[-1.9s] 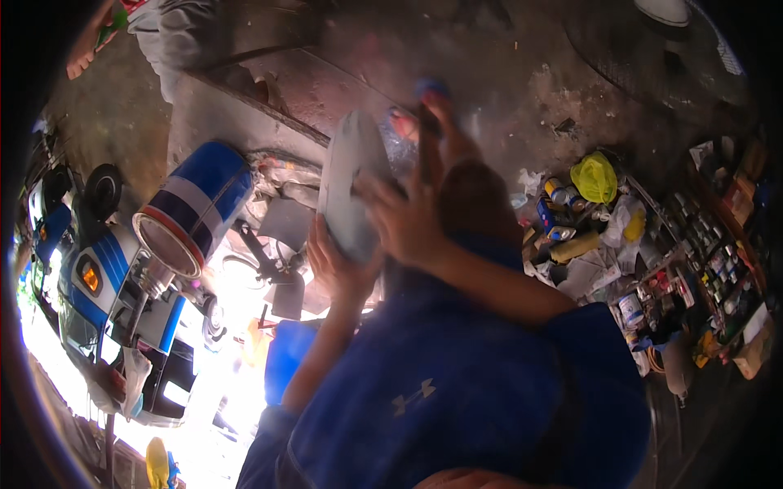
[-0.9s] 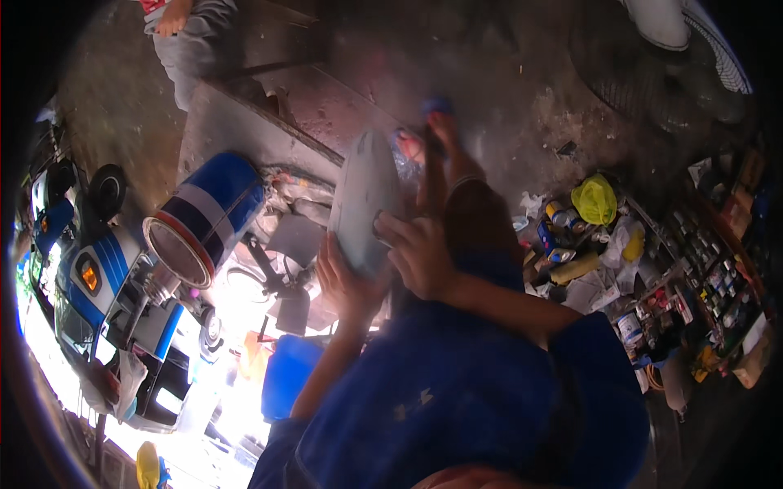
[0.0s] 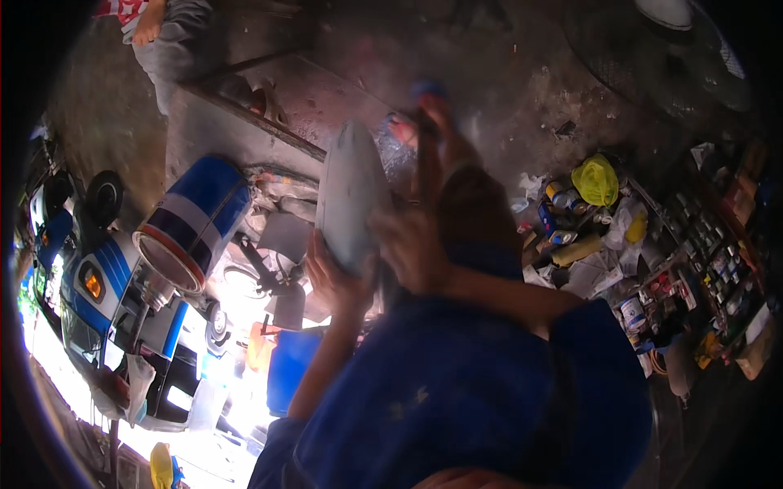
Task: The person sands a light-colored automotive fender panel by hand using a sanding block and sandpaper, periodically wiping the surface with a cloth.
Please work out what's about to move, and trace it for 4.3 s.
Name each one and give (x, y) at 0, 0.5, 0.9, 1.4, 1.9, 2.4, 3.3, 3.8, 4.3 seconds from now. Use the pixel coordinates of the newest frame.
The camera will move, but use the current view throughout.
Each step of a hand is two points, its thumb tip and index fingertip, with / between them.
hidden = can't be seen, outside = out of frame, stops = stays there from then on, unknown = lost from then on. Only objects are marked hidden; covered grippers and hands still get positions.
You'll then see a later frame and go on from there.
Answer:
light gray fender panel: (354, 202) (357, 203) (351, 208) (352, 207) (353, 209) (369, 200) (357, 200) (350, 219) (359, 217)
sanding block with sandpaper: (379, 224) (364, 128) (360, 140) (360, 137) (374, 154) (410, 161) (352, 108) (346, 186) (352, 134)
left hand: (376, 252)/(317, 230) (376, 249)/(319, 227) (367, 253)/(313, 232) (369, 252)/(313, 232) (368, 255)/(312, 236) (376, 223)/(334, 179) (401, 229)/(321, 225) (401, 234)/(319, 234) (405, 235)/(325, 231)
right hand: (380, 230)/(366, 206) (364, 150)/(357, 120) (362, 177)/(352, 148) (364, 152)/(353, 126) (376, 165)/(361, 138) (416, 167)/(408, 177) (357, 131)/(347, 124) (356, 200)/(346, 188) (366, 159)/(361, 150)

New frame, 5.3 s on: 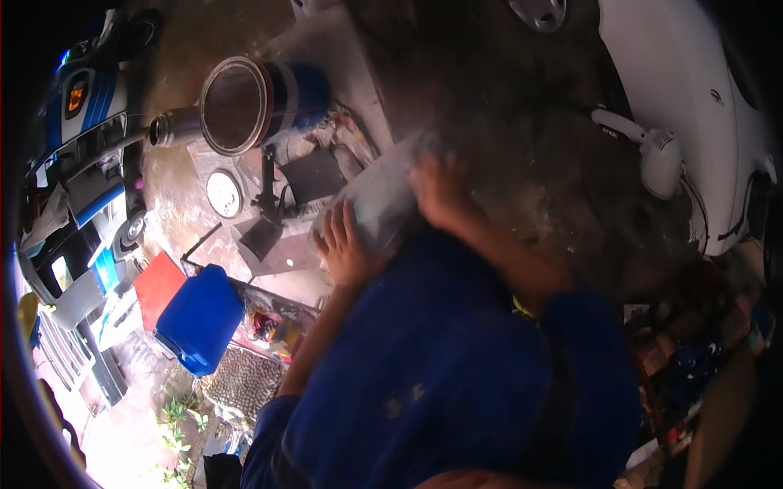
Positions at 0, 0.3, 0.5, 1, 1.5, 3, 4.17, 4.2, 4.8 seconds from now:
sanding block with sandpaper: (422, 159) (420, 153) (443, 137) (415, 161) (467, 126) (423, 131) (440, 137) (436, 153) (441, 137)
left hand: (397, 242)/(343, 202) (396, 242)/(342, 201) (402, 239)/(348, 197) (393, 227)/(346, 183) (403, 199)/(399, 149) (411, 235)/(367, 189) (408, 232)/(357, 185) (410, 232)/(357, 184) (402, 233)/(356, 185)
right hand: (411, 183)/(410, 170) (409, 177)/(410, 167) (431, 151)/(433, 157) (416, 180)/(413, 164) (465, 132)/(463, 122) (420, 130)/(428, 135) (422, 171)/(420, 156) (424, 169)/(423, 153) (433, 164)/(434, 157)

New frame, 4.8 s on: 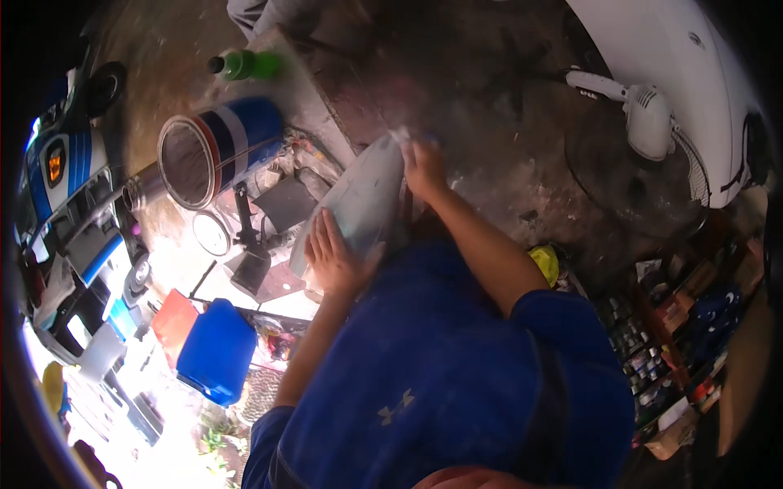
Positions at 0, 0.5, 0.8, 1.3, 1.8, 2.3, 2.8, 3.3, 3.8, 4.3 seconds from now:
sanding block with sandpaper: (403, 138) (387, 193) (396, 143) (377, 191) (386, 144) (386, 154) (364, 183) (420, 152) (376, 204) (392, 171)
left hand: (382, 246)/(325, 212) (372, 247)/(318, 213) (370, 245)/(322, 202) (366, 243)/(320, 201) (366, 240)/(322, 199) (358, 238)/(317, 202) (339, 227)/(319, 201) (356, 227)/(368, 185) (356, 236)/(345, 186) (351, 260)/(319, 197)
right hand: (400, 168)/(401, 160) (391, 218)/(387, 194) (389, 171)/(391, 161) (373, 218)/(376, 190) (380, 165)/(383, 146) (374, 178)/(376, 154) (356, 206)/(359, 181) (411, 157)/(418, 143) (369, 228)/(371, 204) (380, 186)/(389, 160)

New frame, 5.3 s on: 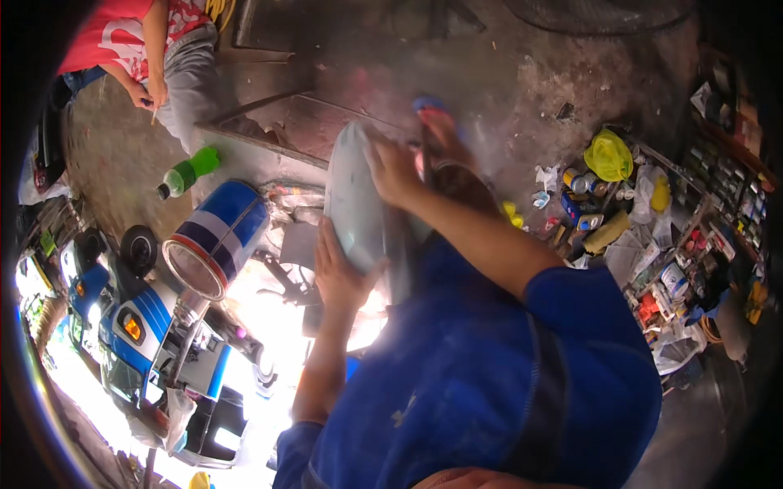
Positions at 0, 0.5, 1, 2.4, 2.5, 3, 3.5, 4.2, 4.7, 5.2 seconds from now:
sanding block with sandpaper: (368, 137) (368, 189) (368, 129) (359, 144) (356, 190) (388, 126) (377, 170) (364, 145) (361, 94) (372, 140)
left hand: (387, 260)/(323, 221) (374, 256)/(320, 226) (378, 253)/(325, 221) (382, 253)/(326, 221) (385, 250)/(329, 219) (381, 196)/(347, 150) (378, 245)/(348, 203) (382, 265)/(338, 227) (378, 269)/(331, 232) (391, 278)/(334, 234)
right hand: (367, 152)/(363, 134) (371, 197)/(358, 170) (368, 154)/(363, 129) (367, 170)/(367, 160) (366, 218)/(357, 203) (380, 135)/(376, 124) (385, 188)/(367, 166) (366, 158)/(356, 134) (354, 83)/(351, 93) (372, 142)/(358, 150)

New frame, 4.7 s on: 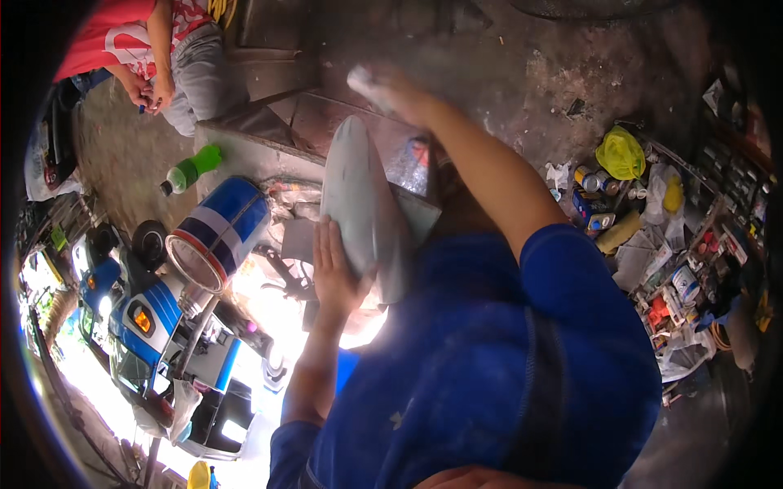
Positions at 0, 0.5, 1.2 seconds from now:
sanding block with sandpaper: (368, 87) (378, 133) (406, 133)
left hand: (381, 264)/(333, 225) (393, 273)/(336, 227) (397, 268)/(342, 223)
right hand: (360, 75)/(359, 85) (377, 135)/(364, 143) (404, 144)/(401, 119)

